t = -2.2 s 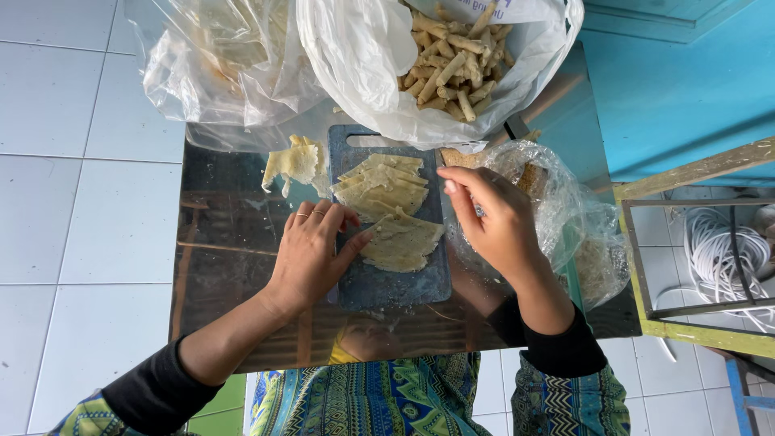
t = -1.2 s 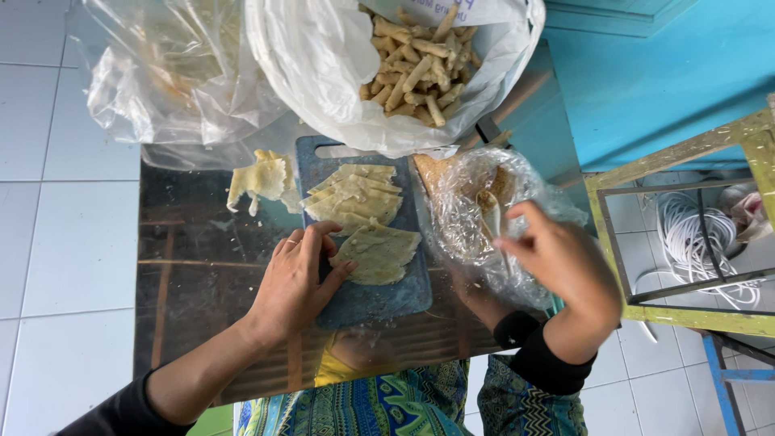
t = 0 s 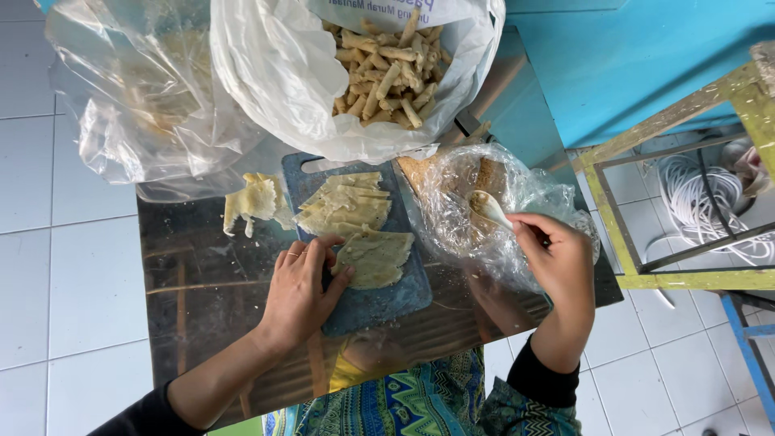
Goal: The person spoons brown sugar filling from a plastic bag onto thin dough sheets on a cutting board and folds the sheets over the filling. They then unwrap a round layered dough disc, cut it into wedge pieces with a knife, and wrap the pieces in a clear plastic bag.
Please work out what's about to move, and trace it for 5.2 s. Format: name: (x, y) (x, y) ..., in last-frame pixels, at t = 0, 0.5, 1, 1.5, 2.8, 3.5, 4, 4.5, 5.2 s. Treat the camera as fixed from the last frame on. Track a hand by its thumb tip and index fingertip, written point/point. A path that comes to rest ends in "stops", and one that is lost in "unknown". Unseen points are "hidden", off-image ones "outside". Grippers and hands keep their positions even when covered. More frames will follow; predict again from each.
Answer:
small white plastic spoon: (490, 210) (477, 220) (510, 215) (380, 269) (505, 206) (476, 234) stops
thin dough sheet: (374, 259) (373, 253) (367, 255) (360, 266) (352, 266) (358, 264) (348, 264) (346, 256) (345, 255)
left hand: (350, 269)/(340, 240) (347, 270)/(338, 234) (335, 266)/(330, 236) (349, 291)/(329, 240) (323, 284)/(319, 238) (330, 300)/(337, 272) (334, 291)/(337, 284) (342, 273)/(331, 267) (337, 282)/(340, 270)
right hand: (516, 226)/(510, 212) (497, 233)/(493, 220) (538, 243)/(537, 229) (411, 276)/(403, 260) (528, 233)/(540, 221) (377, 268)/(390, 259) (363, 282)/(361, 270) (360, 272)/(360, 259) (361, 277)/(351, 263)

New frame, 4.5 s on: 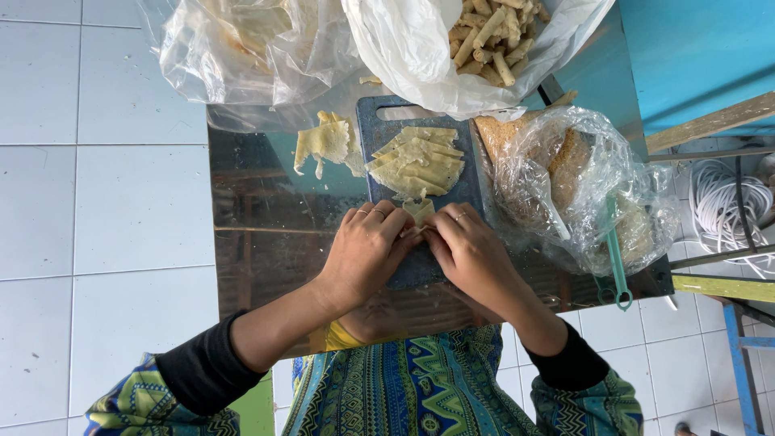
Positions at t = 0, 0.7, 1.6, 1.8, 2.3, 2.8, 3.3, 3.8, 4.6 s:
thin dough sheet: (418, 218) (416, 216) (414, 217) (415, 213) (416, 211) (417, 208) (416, 205) (416, 198) (499, 95)
left hand: (415, 234)/(404, 227) (405, 242)/(410, 231) (410, 229)/(402, 221) (410, 218)/(395, 211) (409, 211)/(402, 207) (413, 214)/(404, 207) (411, 207)/(398, 200) (407, 200)/(402, 195) (393, 207)/(400, 178)
right hand: (428, 235)/(430, 223) (429, 240)/(423, 226) (422, 228)/(425, 217) (424, 218)/(431, 207) (426, 215)/(432, 204) (426, 214)/(424, 198) (430, 208)/(432, 198) (436, 210)/(426, 190) (527, 93)/(518, 85)

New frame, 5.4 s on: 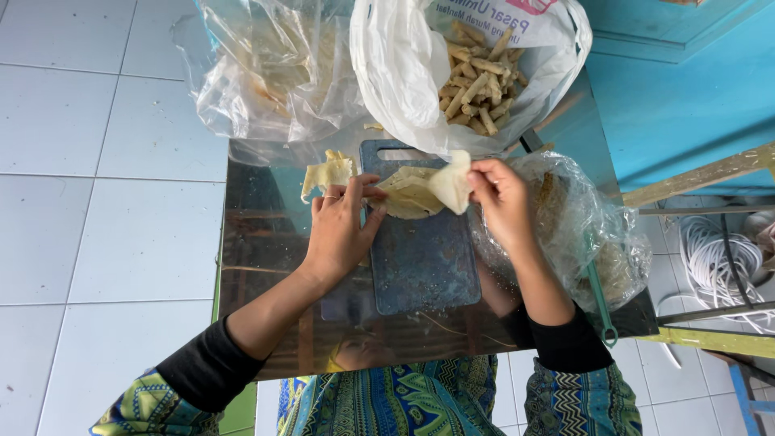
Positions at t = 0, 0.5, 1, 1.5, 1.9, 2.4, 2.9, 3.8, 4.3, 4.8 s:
small white plastic spoon: (539, 238) (543, 229) (535, 222) (580, 202) (613, 203) (584, 195) stops
clear plastic bag of brown sugar filling: (539, 206) (539, 206) (539, 206) (545, 211) (538, 190) (553, 205) (535, 198) (560, 173) (538, 183) (543, 179)
thin dough sheet: (451, 183) (426, 275) stops
left hand: (382, 210)/(375, 178) (405, 250)/(390, 234) (421, 269)/(423, 240) (493, 196)/(508, 172) (481, 131)/(515, 107) (531, 179)/(509, 138) (497, 178)/(499, 180) (519, 131)/(532, 150) (499, 103)/(492, 122) (524, 158)/(517, 127)
right hand: (470, 172)/(466, 166) (532, 212)/(547, 212) (538, 242)/(549, 236) (574, 206)/(584, 202) (583, 198)/(592, 195) (571, 194)/(581, 198) (560, 170)/(560, 172) (663, 59)/(653, 88) (606, 152)/(596, 151) (602, 124)/(609, 142)

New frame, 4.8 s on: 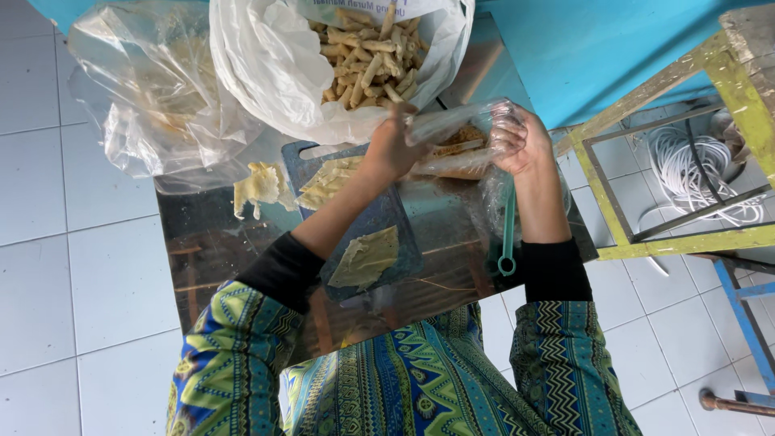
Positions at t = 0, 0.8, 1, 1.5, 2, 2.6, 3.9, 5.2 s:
small white plastic spoon: (466, 160) (466, 160) (450, 163) (443, 161) (431, 168) (451, 166) (416, 214) (454, 183)
clear plastic bag of brown sugar filling: (455, 145) (448, 162) stops
thin dough sheet: (366, 258) (366, 258) (366, 258) (369, 257) (366, 255) (379, 231) (370, 236) (364, 234)
left hand: (438, 129)/(425, 102) (407, 163)/(417, 127) (412, 171)/(432, 132) (347, 272)/(335, 261) (345, 259)/(335, 245) (360, 220)/(355, 202) (358, 253)/(349, 213) (354, 258)/(359, 247)
right hand: (495, 82)/(501, 99) (484, 190)/(473, 138) (473, 174)/(475, 156) (479, 171)/(482, 164) (443, 174)/(440, 164) (484, 156)/(477, 155) (457, 231)/(454, 226) (382, 250)/(382, 231)

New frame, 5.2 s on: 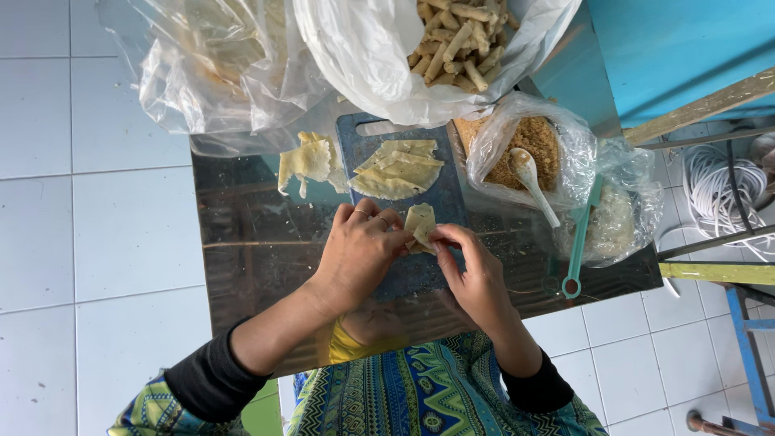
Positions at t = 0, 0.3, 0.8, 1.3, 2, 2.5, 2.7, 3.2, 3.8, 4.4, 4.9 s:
thin dough sheet: (420, 228) (421, 230) (420, 226) (418, 221) (416, 215) (417, 213) (420, 212) (422, 207) (427, 192) hidden hidden
left hand: (403, 252)/(410, 241) (405, 250)/(410, 236) (407, 231)/(405, 227) (410, 233)/(403, 221) (412, 225)/(404, 217) (413, 222)/(407, 215) (416, 209)/(402, 197) (417, 209)/(407, 199) (383, 183)/(376, 158) (377, 178)/(362, 167) (382, 180)/(364, 162)
right hand: (437, 248)/(441, 227) (427, 261)/(432, 237) (428, 254)/(426, 238) (429, 237)/(427, 227) (420, 226)/(428, 217) (425, 222)/(429, 214) (431, 216)/(436, 206) (429, 210)/(436, 202) (441, 204)/(437, 186) (425, 142)/(429, 139) (451, 231)/(421, 202)

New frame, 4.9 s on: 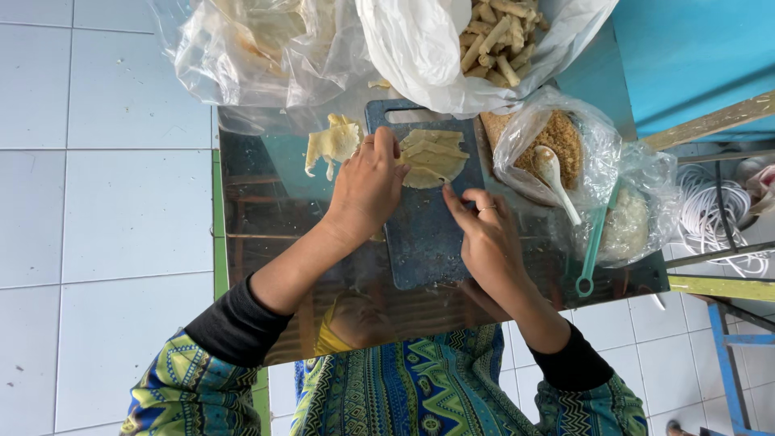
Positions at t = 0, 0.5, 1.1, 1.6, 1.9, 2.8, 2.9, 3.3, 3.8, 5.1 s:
small white plastic spoon: (556, 180) (556, 180) (556, 180) (556, 180) (550, 167) (538, 164) (544, 161) (551, 148) (552, 151) (458, 222)
thin dough sheet: (430, 159) (427, 158) (451, 145) (432, 209) (443, 199) (443, 195) (442, 195) (461, 211) (451, 225) (453, 224)
left hand: (406, 168)/(390, 149) (405, 168)/(389, 147) (407, 140)/(393, 134) (433, 178)/(407, 176) (441, 230)/(423, 191) (428, 233)/(438, 211) (427, 234)/(436, 214) (438, 236)/(458, 222) (421, 222)/(402, 218) (425, 232)/(422, 205)
right hand: (469, 224)/(443, 192) (481, 192)/(446, 166) (463, 145)/(463, 143) (442, 236)/(444, 214) (549, 178)/(560, 171) (555, 182)/(564, 181) (564, 176)/(571, 172) (575, 154)/(577, 154) (582, 158)/(579, 155) (492, 230)/(483, 224)

